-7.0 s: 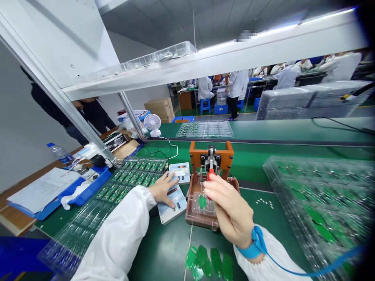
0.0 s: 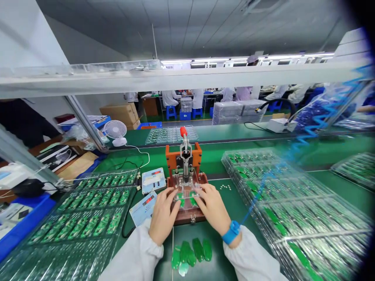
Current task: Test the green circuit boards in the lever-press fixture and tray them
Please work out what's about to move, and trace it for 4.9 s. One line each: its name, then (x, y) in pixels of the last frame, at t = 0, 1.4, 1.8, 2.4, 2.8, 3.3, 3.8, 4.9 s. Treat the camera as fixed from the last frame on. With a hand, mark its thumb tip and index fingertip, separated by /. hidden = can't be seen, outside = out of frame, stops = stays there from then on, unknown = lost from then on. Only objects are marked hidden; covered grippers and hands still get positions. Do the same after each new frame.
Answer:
green circuit board: (193, 199) (256, 168) (253, 167) hidden hidden hidden hidden hidden
green circuit board: (186, 251) (186, 251) (186, 251) (186, 251) (186, 251) (185, 253) (180, 206) (180, 200)
green circuit board: (198, 250) (198, 250) (198, 250) (198, 250) (198, 250) (198, 248) (199, 203) (193, 199)
right hand: (196, 196)/(192, 192) (251, 163)/(253, 162) (247, 163)/(248, 162) (245, 179)/(247, 191) (211, 255)/(206, 249) (201, 258)/(195, 244) (201, 210)/(197, 202) (209, 187)/(205, 183)

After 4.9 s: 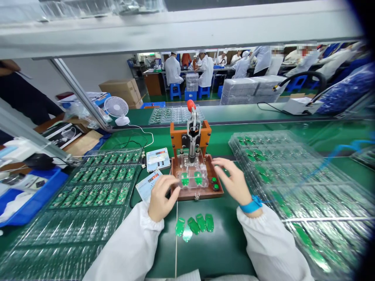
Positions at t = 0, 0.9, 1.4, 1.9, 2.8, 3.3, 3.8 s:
red-handled press lever: (191, 105) (196, 119) (193, 152) stops
right hand: (215, 168)/(210, 164) (195, 117)/(186, 82) (192, 170)/(186, 160) (189, 172)/(191, 161) stops

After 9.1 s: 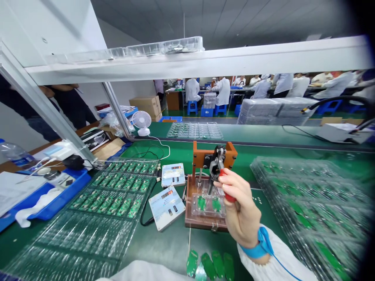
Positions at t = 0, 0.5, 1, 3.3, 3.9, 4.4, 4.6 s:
red-handled press lever: (226, 186) (219, 126) stops
green circuit board: (192, 263) (192, 263) hidden hidden (200, 259) (197, 258) (198, 234)
green circuit board: (229, 266) (229, 266) (229, 266) (229, 266) (230, 266) (232, 264) (233, 236)
right hand: (227, 197)/(222, 185) (215, 112)/(211, 123) (233, 182)/(230, 180) (327, 205)/(347, 233) outside/(225, 263) (234, 280)/(229, 266) (233, 247)/(232, 237)

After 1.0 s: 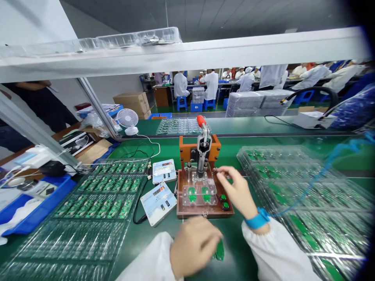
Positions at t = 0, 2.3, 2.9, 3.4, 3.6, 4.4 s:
green circuit board: hidden hidden (190, 247) (188, 247) (187, 224) (194, 196)
green circuit board: (220, 250) (220, 250) (220, 249) (221, 247) (221, 222) (207, 195)
left hand: (208, 220)/(212, 227) (198, 230)/(205, 228) (184, 252)/(189, 247) (184, 256)/(187, 247) (184, 230)/(186, 220) (192, 199)/(194, 195)
right hand: (218, 173)/(217, 171) (296, 184)/(312, 205) (222, 263)/(216, 247) (223, 260)/(219, 249) (221, 231)/(220, 223) (206, 202)/(204, 195)

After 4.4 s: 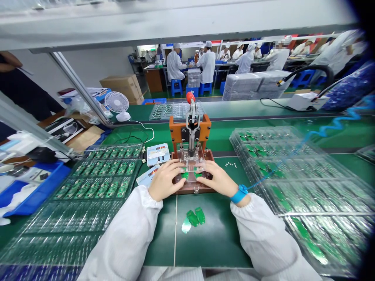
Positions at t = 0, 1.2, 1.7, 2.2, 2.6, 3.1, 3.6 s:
red-handled press lever: (190, 98) (189, 106) (191, 144) stops
right hand: (197, 178)/(196, 173) (193, 87)/(176, 79) (195, 164)/(181, 152) (190, 165)/(188, 152) stops

